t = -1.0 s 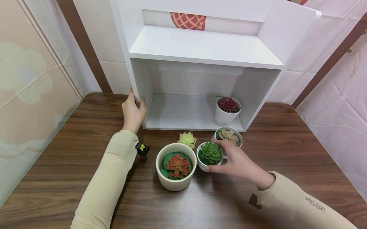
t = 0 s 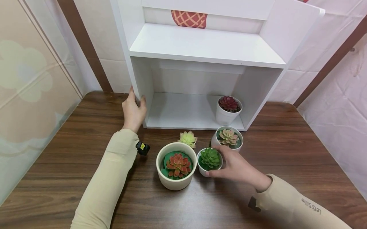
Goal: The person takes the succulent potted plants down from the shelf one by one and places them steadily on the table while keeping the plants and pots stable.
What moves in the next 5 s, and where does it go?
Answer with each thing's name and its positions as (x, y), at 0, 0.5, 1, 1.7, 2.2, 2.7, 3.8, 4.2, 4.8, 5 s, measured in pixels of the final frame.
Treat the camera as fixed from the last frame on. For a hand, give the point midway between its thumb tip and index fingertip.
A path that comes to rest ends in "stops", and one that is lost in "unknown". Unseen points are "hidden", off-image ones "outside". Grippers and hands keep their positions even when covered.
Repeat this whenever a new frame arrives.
right hand: (202, 160) (203, 160) (203, 161) (204, 158) (210, 146) (217, 133) (230, 115) (227, 113) (223, 110) (224, 108)

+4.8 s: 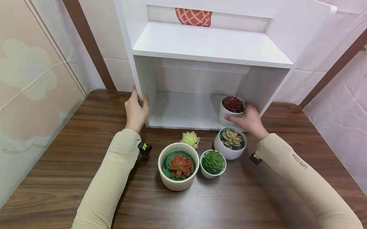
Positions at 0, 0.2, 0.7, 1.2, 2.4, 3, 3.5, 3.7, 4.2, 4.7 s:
pink-purple succulent in tall white pot: (232, 109) (232, 109) (232, 109) (231, 110) (227, 109) (237, 111) (247, 118) (252, 122) (265, 130) (275, 140)
right hand: (227, 111) (228, 109) (227, 106) (226, 108) (221, 106) (229, 107) (239, 114) (244, 117) (255, 125) (265, 134)

